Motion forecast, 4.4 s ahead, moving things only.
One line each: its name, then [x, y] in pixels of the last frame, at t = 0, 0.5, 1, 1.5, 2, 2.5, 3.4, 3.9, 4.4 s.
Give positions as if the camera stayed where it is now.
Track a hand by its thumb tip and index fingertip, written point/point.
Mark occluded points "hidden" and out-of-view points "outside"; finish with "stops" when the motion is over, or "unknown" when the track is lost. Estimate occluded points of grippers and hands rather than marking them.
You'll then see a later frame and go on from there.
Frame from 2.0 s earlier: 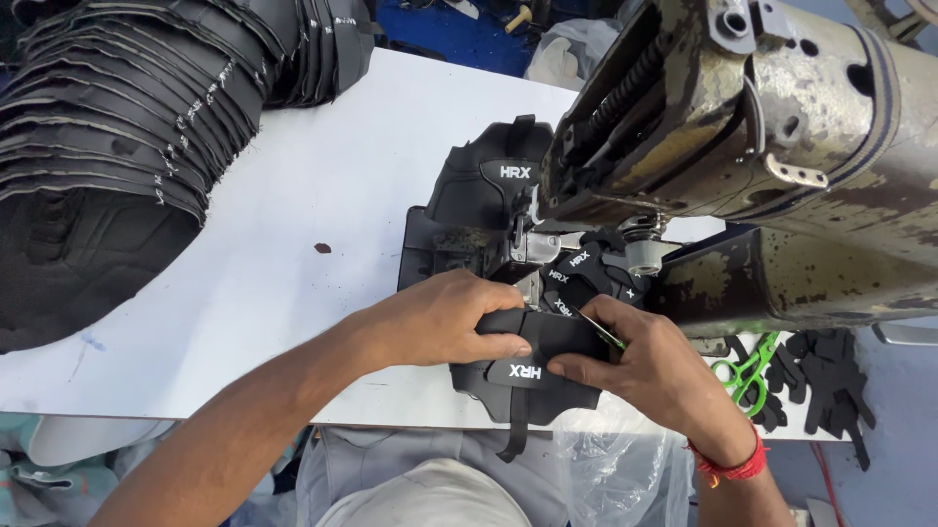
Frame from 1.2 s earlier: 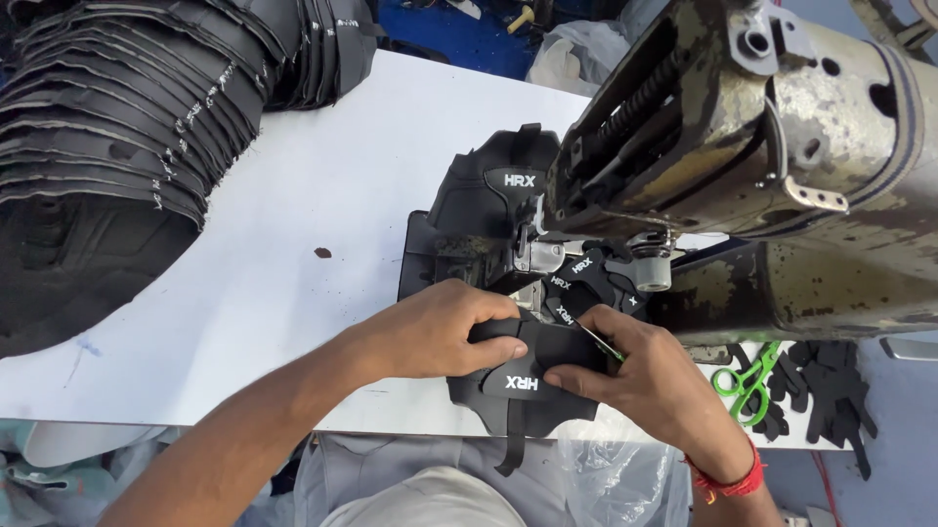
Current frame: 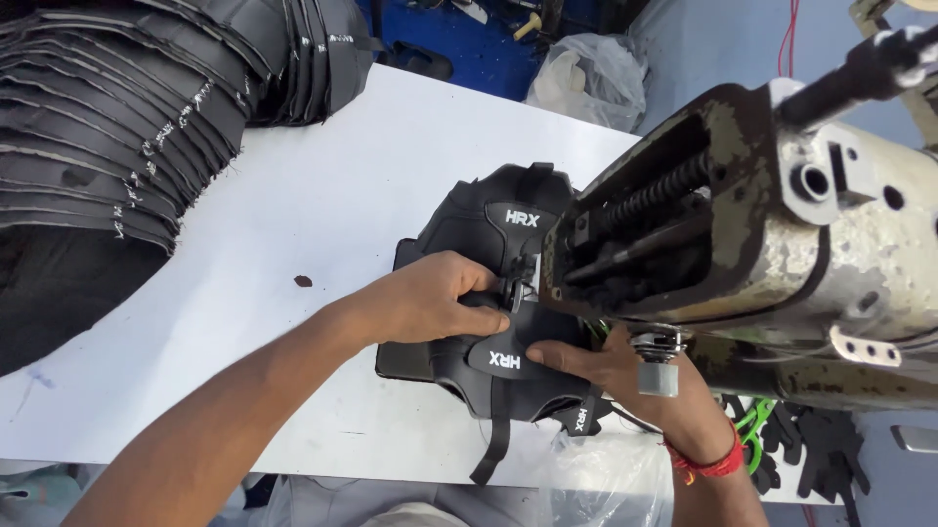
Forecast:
black HRX shoe upper: [510, 357] [505, 348] [512, 343] [504, 339] [508, 328] [499, 327] [497, 317] [499, 324] [489, 318]
green-handled thread snips: hidden hidden hidden hidden [599, 337] [587, 342] [601, 373] [610, 364] [608, 349]
left hand: [502, 328]/[500, 322] [490, 328]/[491, 307] [480, 291]/[463, 247] [510, 346]/[482, 282] [492, 326]/[467, 250] [490, 299]/[504, 226] [490, 302]/[477, 264] [491, 321]/[469, 280] [457, 297]/[451, 288]
right hand: [542, 350]/[550, 309] [557, 356]/[537, 330] [548, 338]/[552, 311] [557, 348]/[535, 326] [555, 340]/[559, 314] [547, 322]/[560, 309] [550, 354]/[562, 326] [568, 349]/[582, 328] [565, 345]/[562, 328]

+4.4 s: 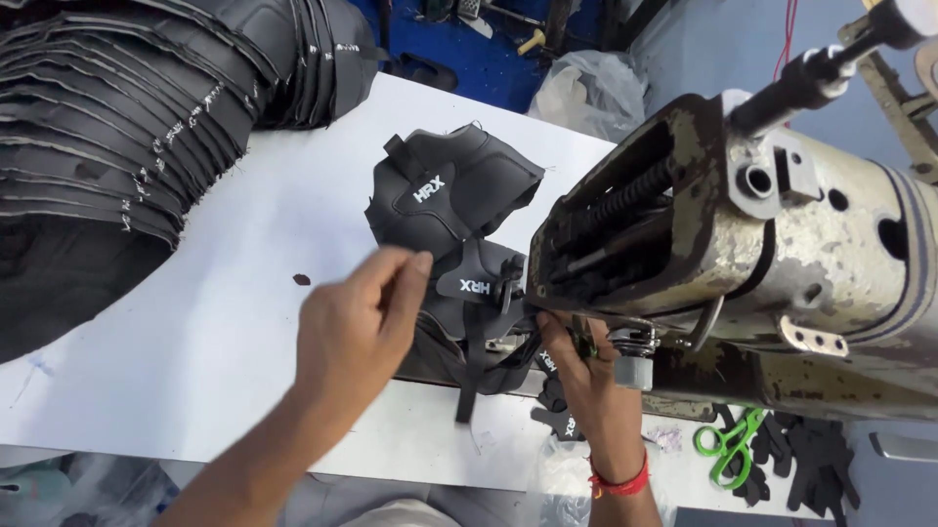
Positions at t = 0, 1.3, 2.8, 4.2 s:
black HRX shoe upper: [472, 310] [439, 390] [475, 366] [475, 366]
black HRX shoe upper: [448, 187] [308, 280] [241, 376] [262, 388]
green-handled thread snips: [583, 341] hidden [392, 395] [457, 463]
left hand: [439, 284]/[434, 278] [301, 293]/[278, 272] [251, 268]/[255, 308] [298, 279]/[280, 319]
right hand: [544, 338]/[540, 320] [408, 306]/[454, 314] [350, 381]/[357, 411] [438, 455]/[438, 448]

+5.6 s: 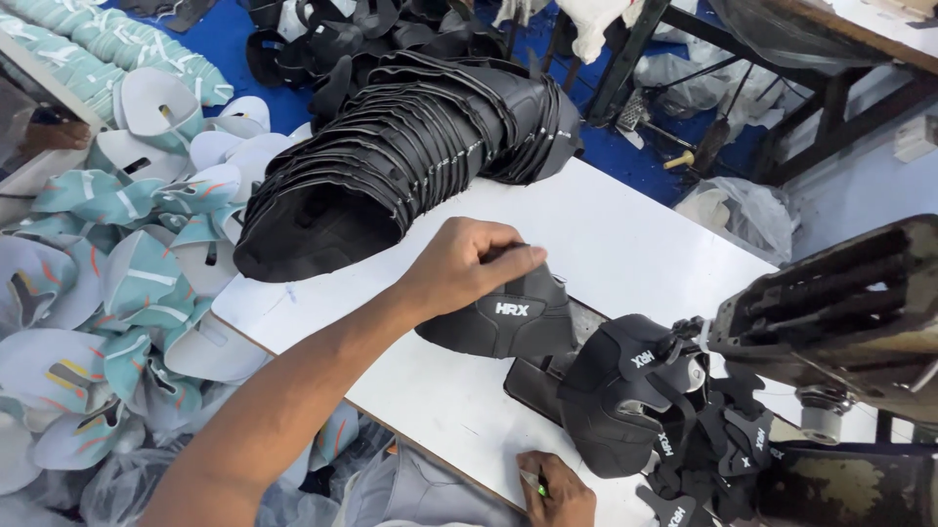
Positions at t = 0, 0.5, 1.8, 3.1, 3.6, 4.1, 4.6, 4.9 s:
black HRX shoe upper: [621, 389] [621, 389] [631, 369] stops
green-handled thread snips: [538, 485] hidden [720, 392] [713, 395] [712, 386] [740, 409] [728, 404] [725, 403]
left hand: [527, 239]/[492, 270] [649, 186]/[655, 104] [631, 357]/[615, 347] [634, 347]/[620, 343] [646, 353]/[627, 342] stops
right hand: [528, 468]/[530, 458] [548, 506]/[543, 492] [683, 380]/[666, 382] [660, 375]/[672, 374] [658, 367]/[669, 372] [699, 386]/[692, 374] [678, 388]/[675, 377] [677, 384]/[674, 375]

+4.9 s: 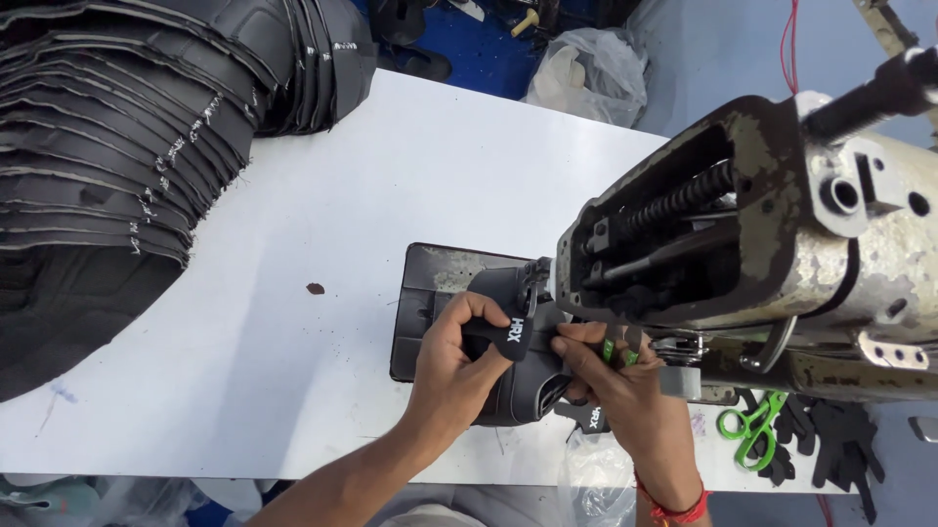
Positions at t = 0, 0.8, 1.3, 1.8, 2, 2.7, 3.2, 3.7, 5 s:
black HRX shoe upper: [516, 348] [523, 351] [517, 349] [506, 342] [504, 338] [498, 331] [503, 308] [499, 293] [504, 265]
green-handled thread snips: [620, 348] [629, 352] [602, 345] [598, 343] [594, 344] [593, 357] [607, 328] [599, 337] [579, 363]
left hand: [519, 339]/[504, 328] [520, 339]/[507, 327] [518, 340]/[505, 330] [503, 314]/[514, 315] [509, 324]/[513, 314] [502, 327]/[509, 302] [507, 305]/[510, 279] [506, 298]/[506, 258] [514, 287]/[500, 231]
right hand: [569, 345]/[564, 332] [582, 340]/[574, 330] [544, 341]/[566, 338] [540, 333]/[559, 332] [536, 334]/[562, 337] [545, 340]/[560, 314] [572, 351]/[549, 303] [550, 329]/[553, 308] [547, 336]/[556, 301]

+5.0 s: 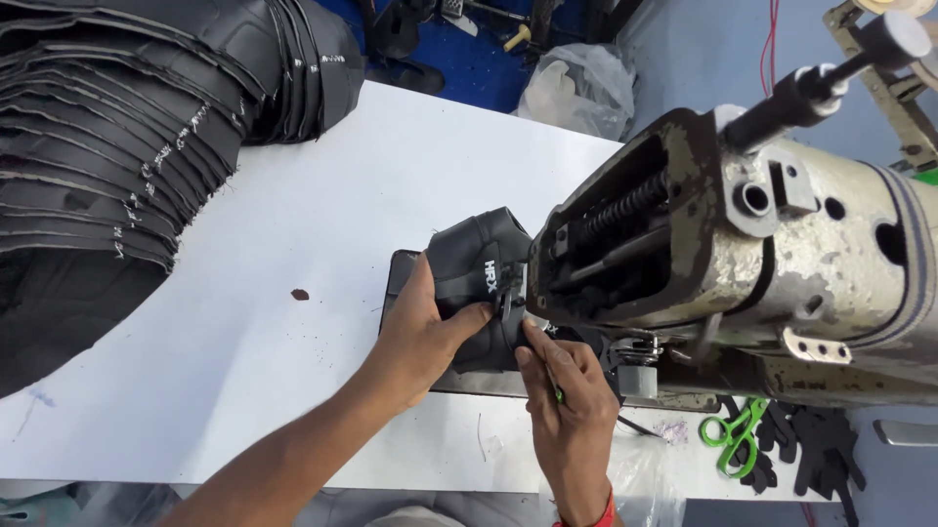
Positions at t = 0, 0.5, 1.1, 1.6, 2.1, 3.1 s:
black HRX shoe upper: [481, 287] [483, 288] [465, 327] [470, 336] [487, 332] [483, 313]
green-handled thread snips: [554, 384] [553, 388] [564, 409] [542, 405] [541, 396] [552, 380]
left hand: [490, 309]/[478, 254] [491, 306]/[478, 251] [474, 431]/[467, 443] [487, 319]/[490, 266] [485, 340]/[485, 282] [497, 300]/[504, 250]
right hand: [523, 357]/[532, 322] [524, 355]/[532, 320] [529, 382]/[543, 341] [525, 389]/[528, 331] [546, 372]/[533, 324] [555, 353]/[543, 319]

